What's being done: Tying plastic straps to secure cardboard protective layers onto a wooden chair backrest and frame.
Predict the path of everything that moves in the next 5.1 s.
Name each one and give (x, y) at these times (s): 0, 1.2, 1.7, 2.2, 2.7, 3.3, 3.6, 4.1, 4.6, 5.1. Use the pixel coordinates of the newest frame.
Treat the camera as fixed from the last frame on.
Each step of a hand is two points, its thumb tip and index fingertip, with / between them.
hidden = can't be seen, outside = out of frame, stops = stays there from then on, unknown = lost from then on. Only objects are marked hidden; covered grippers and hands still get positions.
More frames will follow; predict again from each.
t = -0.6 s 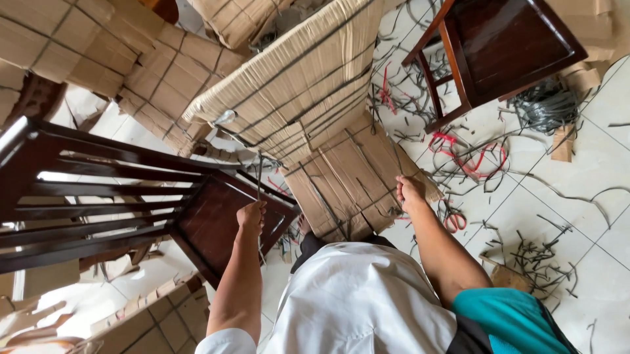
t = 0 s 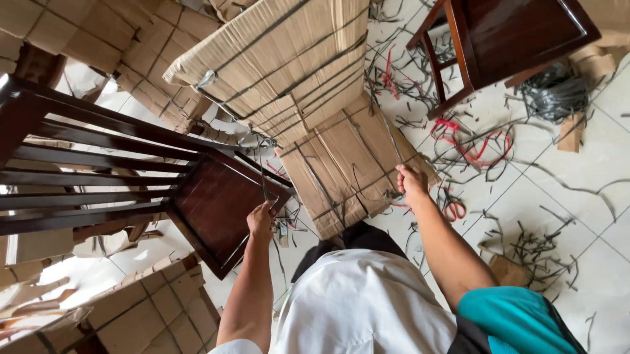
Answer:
dark gray plastic strap: (263, 179) (345, 172) (333, 163) (308, 158) (305, 167) (296, 165) (288, 158) (289, 164) (285, 171) (291, 162)
left hand: (270, 203)/(273, 206) (330, 174)/(333, 178) (333, 156)/(335, 161) (328, 158)/(330, 163) (313, 164)/(314, 163) (281, 159)/(282, 161) (282, 157)/(283, 159) (285, 160)/(286, 164) (282, 161)/(284, 164) (279, 162)/(283, 164)
right hand: (401, 167)/(396, 169) (345, 182)/(344, 188) (333, 184)/(333, 185) (311, 166)/(306, 159) (313, 170)/(305, 170) (321, 165)/(313, 161) (347, 141)/(347, 138) (303, 175)/(304, 175) (301, 201)/(300, 204) (319, 166)/(318, 166)

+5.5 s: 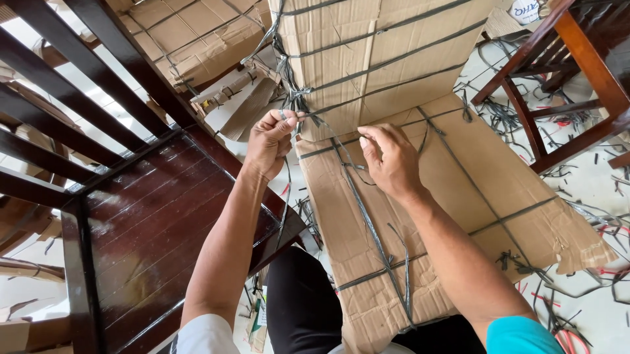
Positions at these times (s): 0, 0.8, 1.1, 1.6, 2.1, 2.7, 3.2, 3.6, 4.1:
dark gray plastic strap: (313, 118) (314, 133) (315, 127) (317, 143) (312, 144) (305, 149) (306, 156) (318, 143) (301, 140)
left hand: (296, 118)/(293, 117) (312, 134)/(308, 134) (308, 126)/(309, 131) (314, 134)/(311, 146) (315, 130)/(312, 141) (304, 128)/(308, 134) (312, 132)/(315, 141) (300, 127)/(302, 137) (296, 124)/(302, 132)
right hand: (365, 139)/(360, 129) (330, 133)/(325, 133) (333, 130)/(327, 130) (297, 233)/(301, 240) (307, 149)/(315, 141) (310, 175)/(310, 181) (321, 199)/(317, 204) (366, 166)/(361, 169) (356, 176)/(336, 174)

